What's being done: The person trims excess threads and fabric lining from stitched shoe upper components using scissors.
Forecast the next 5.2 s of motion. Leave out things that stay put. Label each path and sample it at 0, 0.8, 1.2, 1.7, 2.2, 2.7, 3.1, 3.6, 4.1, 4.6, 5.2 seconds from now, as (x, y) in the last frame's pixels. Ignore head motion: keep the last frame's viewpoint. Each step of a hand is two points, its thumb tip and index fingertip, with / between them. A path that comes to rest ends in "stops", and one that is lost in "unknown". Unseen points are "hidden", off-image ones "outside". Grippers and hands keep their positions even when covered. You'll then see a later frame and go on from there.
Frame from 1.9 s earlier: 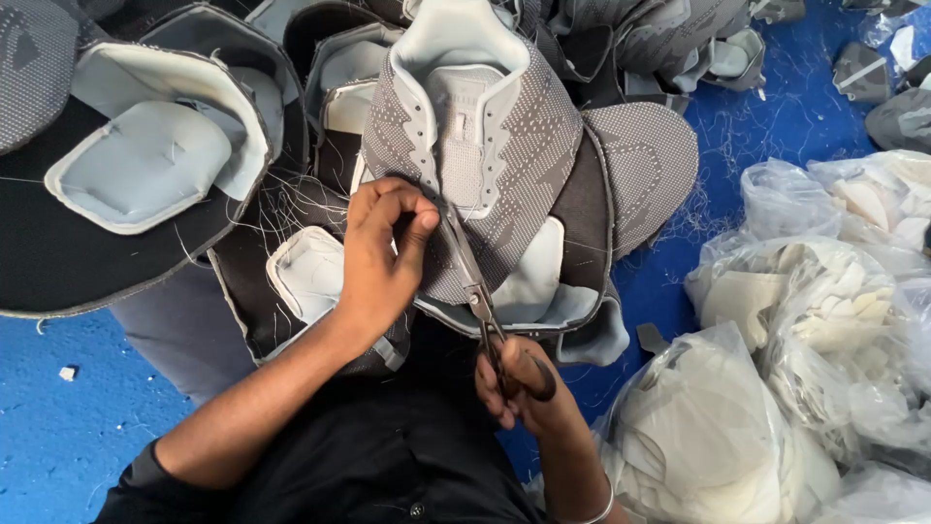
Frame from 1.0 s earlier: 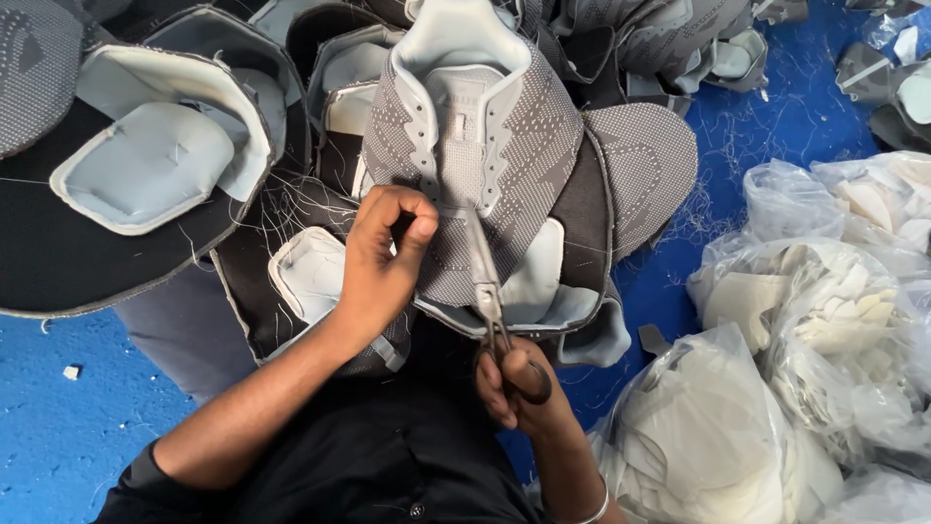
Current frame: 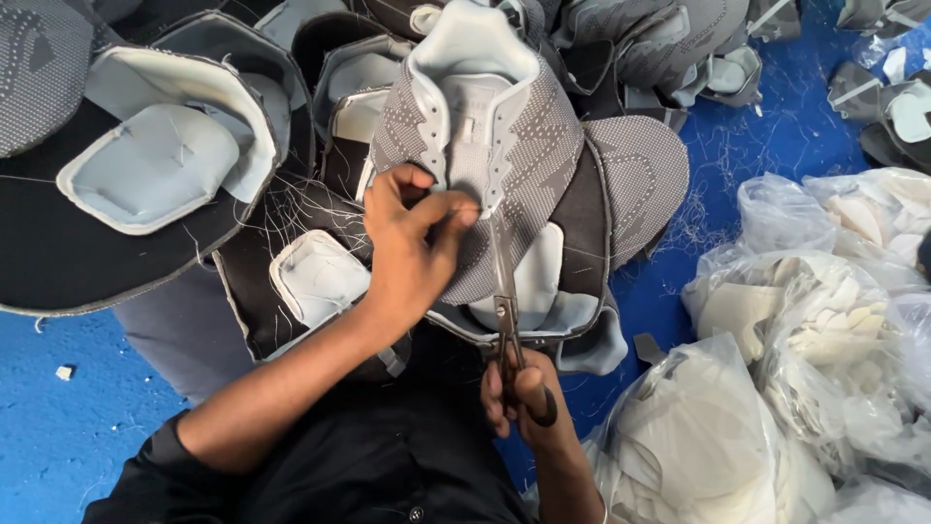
metal scissors: (505, 309) (515, 306) (509, 303) (499, 303) (519, 310) (481, 319) (436, 320) (432, 326) (434, 333) (425, 324) (421, 319)
gray knit shoe upper: (474, 153) (461, 152) (460, 151) (461, 150) (444, 137) (357, 240) (355, 246) (349, 251) (352, 244) stops
left hand: (471, 216)/(468, 204) (439, 205)/(442, 195) (464, 212)/(460, 193) (394, 169)/(399, 172) (440, 252)/(437, 175) (332, 308)/(347, 294) (338, 340)/(303, 362) (374, 292)/(350, 232) (346, 254)/(340, 246) (341, 267)/(344, 262) (343, 265)/(344, 262)
right hand: (540, 375)/(494, 389) (545, 376)/(503, 384) (537, 365)/(497, 378) (525, 366)/(486, 379) (543, 376)/(495, 382) (470, 379)/(468, 392) (453, 371)/(447, 387) (453, 376)/(448, 393) (510, 353)/(468, 410) (503, 340)/(455, 402) (497, 337)/(449, 397)

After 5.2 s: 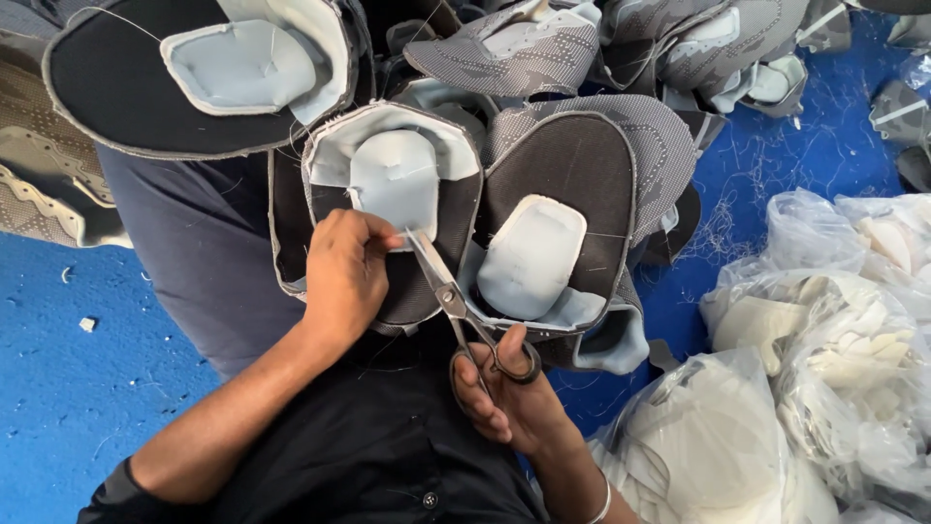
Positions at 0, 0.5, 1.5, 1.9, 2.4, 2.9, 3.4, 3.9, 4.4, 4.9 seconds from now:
metal scissors: (451, 300) (436, 303) (491, 294) (486, 297) (508, 326) (460, 306) (451, 293) (458, 306) (468, 309) (482, 316)
gray knit shoe upper: (393, 211) (395, 208) (396, 203) (400, 199) (420, 217) (420, 230) (421, 230) (426, 235) (429, 234) (420, 240)
left hand: (379, 239)/(383, 235) (372, 215)/(365, 218) (448, 329)/(417, 218) (383, 182)/(332, 123) (382, 212)/(397, 150) (398, 192)/(385, 191) (404, 204)/(393, 200) (414, 216)/(406, 212) (424, 218)/(410, 204) (394, 235)/(413, 214)
right hand: (525, 326)/(471, 379) (520, 315)/(470, 383) (526, 366)/(476, 368) (520, 368)/(472, 371) (536, 406)/(492, 392) (502, 388)/(458, 384) (496, 365)/(455, 375) (503, 380)/(461, 385) (508, 378)/(468, 384) (539, 389)/(483, 394)

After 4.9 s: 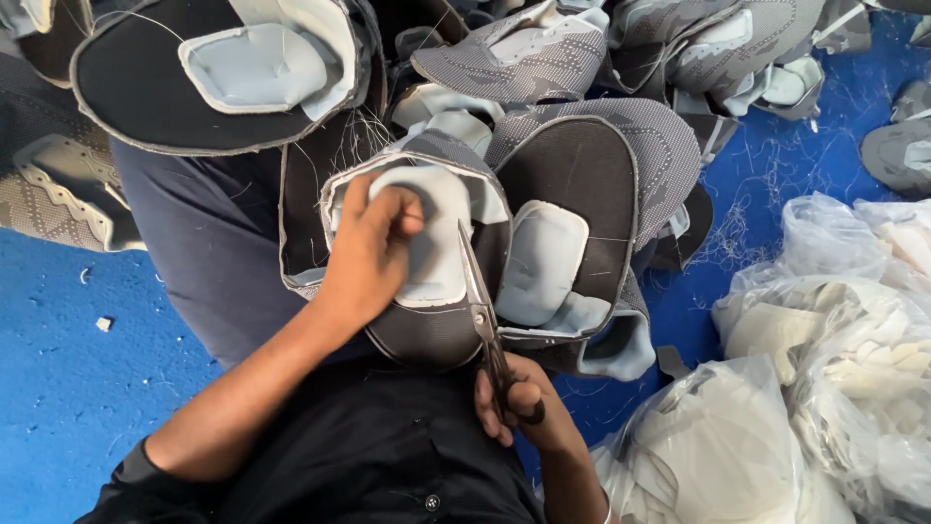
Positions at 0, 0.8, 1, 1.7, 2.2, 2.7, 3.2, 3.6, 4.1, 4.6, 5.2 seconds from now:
metal scissors: (483, 319) (474, 317) (460, 315) (497, 305) (495, 285) (484, 305) (493, 363) (490, 357) (502, 367) (493, 344) (496, 349)
gray knit shoe upper: (422, 243) (416, 250) (416, 250) (417, 249) (413, 241) (411, 234) stops
left hand: (396, 238)/(415, 218) (401, 224)/(402, 221) (407, 230)/(406, 226) (404, 243)/(381, 201) (412, 311)/(428, 304) (436, 320)/(425, 279) (442, 299)/(439, 263) (423, 286)/(428, 280) (438, 282)/(418, 248) (441, 288)/(425, 244) (437, 291)/(403, 229)
right hand: (539, 391)/(485, 396) (534, 380)/(477, 395) (525, 373)/(473, 398) (535, 380)/(485, 381) (522, 354)/(477, 359) (476, 349)/(472, 363) (562, 421)/(517, 443) (563, 407)/(516, 438) (587, 423)/(519, 441) (569, 388)/(514, 423) (560, 411)/(510, 427)

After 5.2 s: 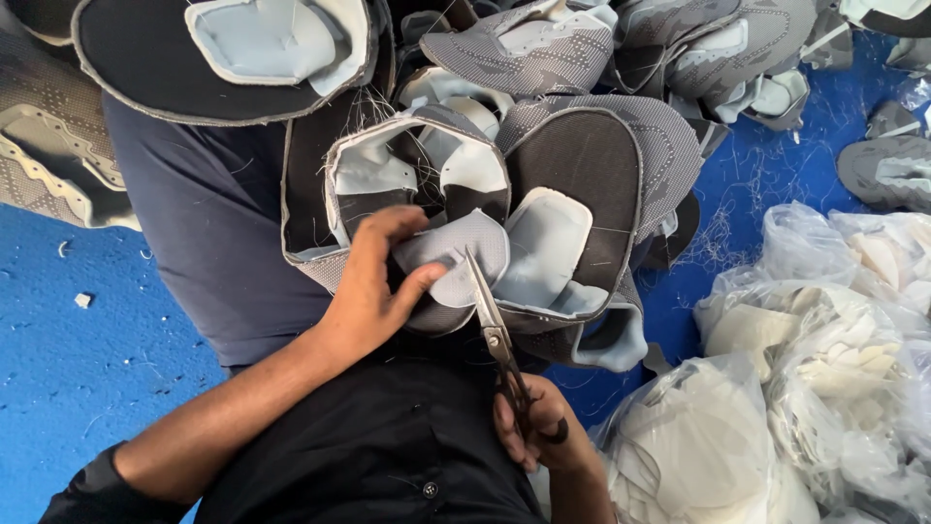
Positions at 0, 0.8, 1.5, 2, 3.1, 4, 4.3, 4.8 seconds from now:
metal scissors: (498, 341) (484, 309) (492, 325) (479, 312) (482, 318) (507, 294) (505, 299) (491, 306)
gray knit shoe upper: (417, 215) (417, 193) (425, 175) (475, 225) (494, 224) (464, 180) (447, 185) (427, 174)
left hand: (444, 280)/(414, 215) (403, 306)/(433, 236) (372, 195)/(330, 124) (396, 231)/(387, 178) (413, 248)/(410, 200) (437, 250)/(422, 190) (452, 240)/(425, 139) (435, 242)/(402, 185)
right hand: (561, 404)/(507, 419) (459, 367)/(465, 349) (552, 389)/(488, 396) (552, 376)/(484, 390) (537, 384)/(485, 400) (491, 355)/(479, 361) (493, 364)/(484, 372) (452, 381)/(471, 345)

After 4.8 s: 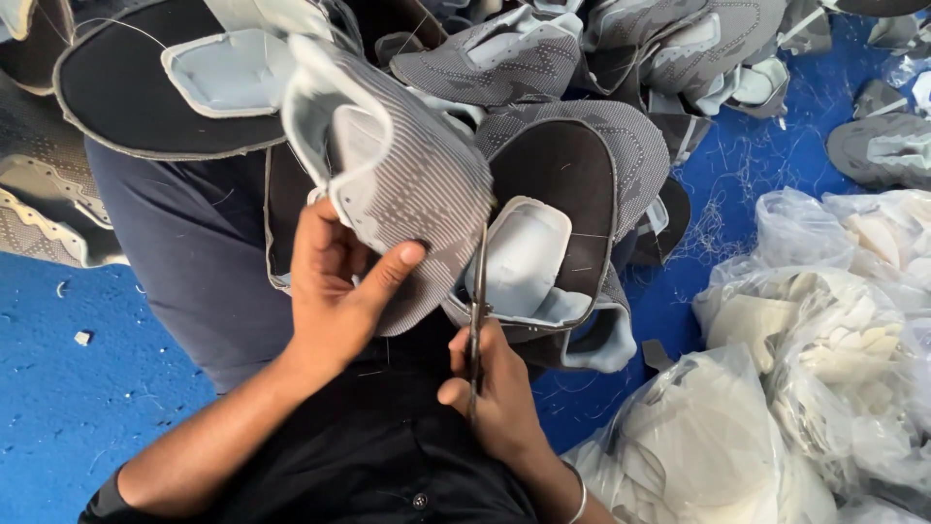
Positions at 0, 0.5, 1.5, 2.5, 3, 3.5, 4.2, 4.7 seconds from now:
metal scissors: (477, 313) (488, 298) (497, 284) (581, 362) (689, 346) (716, 394) (689, 222) (823, 190)
gray knit shoe upper: (400, 189) (421, 203) (412, 202) (433, 268) hidden hidden hidden hidden
gray knit shoe upper: (543, 230) (543, 230) (543, 230) (543, 230) (543, 230) (543, 230) (368, 117) (201, 182)
gray knit shoe upper: (662, 221) (662, 221) (662, 221) (662, 221) (662, 221) (662, 221) (686, 211) (759, 158)
left hand: (413, 254)/(376, 202) (433, 268)/(401, 212) (431, 269)/(394, 224) (394, 374)/(402, 315) unknown
right hand: (440, 391)/(462, 353) (477, 384)/(448, 364) (465, 347)/(461, 352) (469, 342)/(502, 336) (612, 345)/(613, 342) (646, 400)/(647, 390) (659, 244)/(687, 250) (766, 187)/(787, 203)

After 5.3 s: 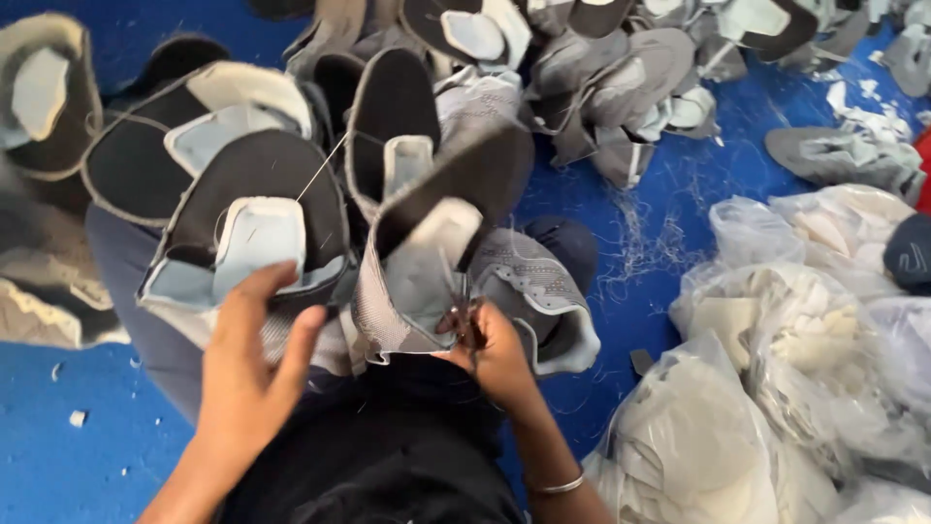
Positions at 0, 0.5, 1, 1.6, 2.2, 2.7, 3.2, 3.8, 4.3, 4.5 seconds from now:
metal scissors: (463, 313) (427, 354) (574, 326) (590, 321) (515, 334) (475, 335) (526, 306) (594, 292) (620, 280) (838, 203)
gray knit shoe upper: (436, 240) (419, 280) (469, 276) (474, 258) (457, 255) (436, 259) (438, 266) (491, 317) (520, 338) (739, 125)
left hand: (315, 314)/(282, 266) (346, 298)/(359, 265) (340, 312)/(355, 270) (401, 310)/(428, 266) (416, 344)/(413, 322) (341, 333)/(349, 349) (391, 349)/(383, 311) (444, 432)/(486, 416) (442, 424)/(454, 383) (428, 412)/(439, 382)
right hand: (440, 347)/(450, 327) (427, 379)/(435, 359) (541, 368)/(520, 358) (507, 335)/(539, 330) (476, 339)/(511, 336) (466, 377)/(491, 348) (505, 343)/(501, 331) (570, 351)/(540, 297) (623, 331)/(602, 323) (856, 224)/(840, 197)

